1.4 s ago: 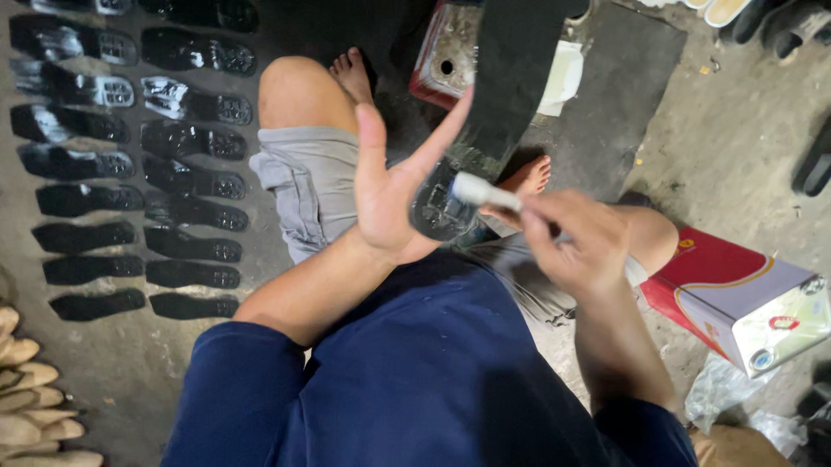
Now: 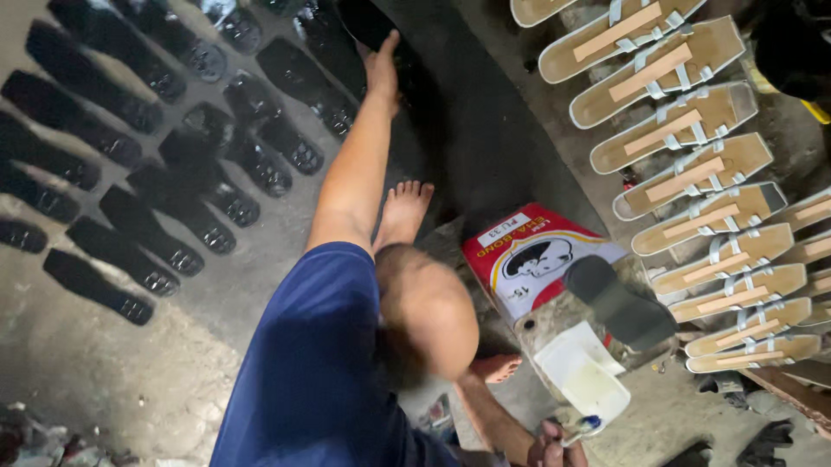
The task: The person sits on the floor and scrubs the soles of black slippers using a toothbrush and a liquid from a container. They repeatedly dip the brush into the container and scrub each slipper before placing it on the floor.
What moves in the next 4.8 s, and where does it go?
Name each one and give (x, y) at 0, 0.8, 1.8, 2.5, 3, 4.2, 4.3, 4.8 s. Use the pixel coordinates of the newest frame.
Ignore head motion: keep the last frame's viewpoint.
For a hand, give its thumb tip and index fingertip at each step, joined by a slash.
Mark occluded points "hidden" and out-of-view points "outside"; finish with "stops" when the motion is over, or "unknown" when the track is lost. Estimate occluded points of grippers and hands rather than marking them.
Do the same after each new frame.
white and blue toothbrush: (573, 433) (615, 245) (628, 466) outside outside outside outside outside
black slipper sole: (367, 23) (397, 2) stops
black slipper sole: (621, 302) (664, 281) (546, 403) (482, 418) (498, 443) (502, 450) (503, 455) (506, 444)
left hand: (395, 26)/(389, 38) (422, 132)/(426, 136) (595, 443)/(645, 445) (508, 391)/(559, 428) (523, 428)/(561, 447) (506, 407)/outside (504, 405)/outside (519, 410)/(589, 458)
right hand: (558, 427)/(556, 408) (602, 278)/(640, 250) outside outside outside outside outside outside

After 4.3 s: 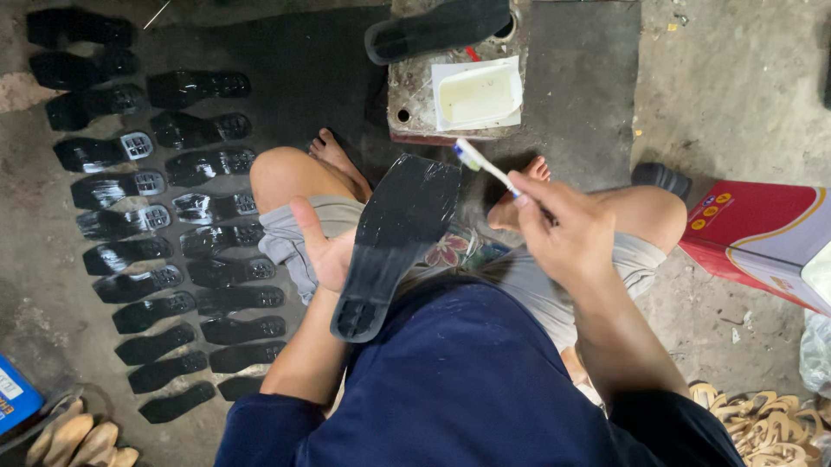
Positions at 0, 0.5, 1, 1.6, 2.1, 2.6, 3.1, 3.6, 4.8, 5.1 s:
white and blue toothbrush: (496, 173) (459, 234) (489, 96) (456, 194) (444, 188) (426, 256) (457, 202) (489, 165) (432, 227) (442, 200)
black slipper sole: (391, 244) (390, 235) (416, 246) (410, 197) (413, 215) (398, 193) (406, 202) (378, 187) (405, 150) (409, 158)
left hand: (292, 209)/(408, 218) (284, 200)/(399, 175) (341, 215)/(424, 204) (305, 189)/(410, 155) (302, 207)/(418, 167) (286, 205)/(393, 143) (286, 194)/(399, 150) (297, 182)/(374, 151) (306, 205)/(394, 143) (308, 200)/(405, 150)
right hand: (520, 197)/(517, 175) (490, 240)/(479, 228) (503, 110)/(499, 99) (474, 208)/(468, 189) (468, 210)/(462, 195) (456, 255)/(446, 245) (480, 215)/(474, 199) (507, 177)/(504, 168) (451, 231)/(446, 223) (463, 207)/(460, 196)

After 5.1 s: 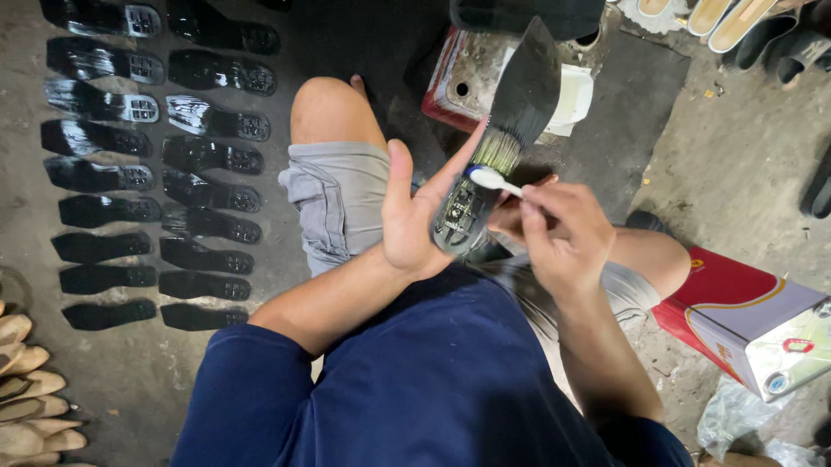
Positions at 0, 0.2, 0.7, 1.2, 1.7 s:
white and blue toothbrush: (510, 188) (486, 220) (499, 238) (517, 218) (735, 222)
black slipper sole: (504, 136) (494, 140) (496, 159) (494, 124) (339, 10)
left hand: (388, 145)/(496, 127) (382, 135)/(489, 121) (394, 123)/(508, 128) (364, 130)/(486, 113) (256, 57)/outside
right hand: (528, 201)/(533, 190) (503, 227)/(508, 217) (522, 247)/(513, 232) (529, 225)/(534, 221) (698, 219)/(708, 220)

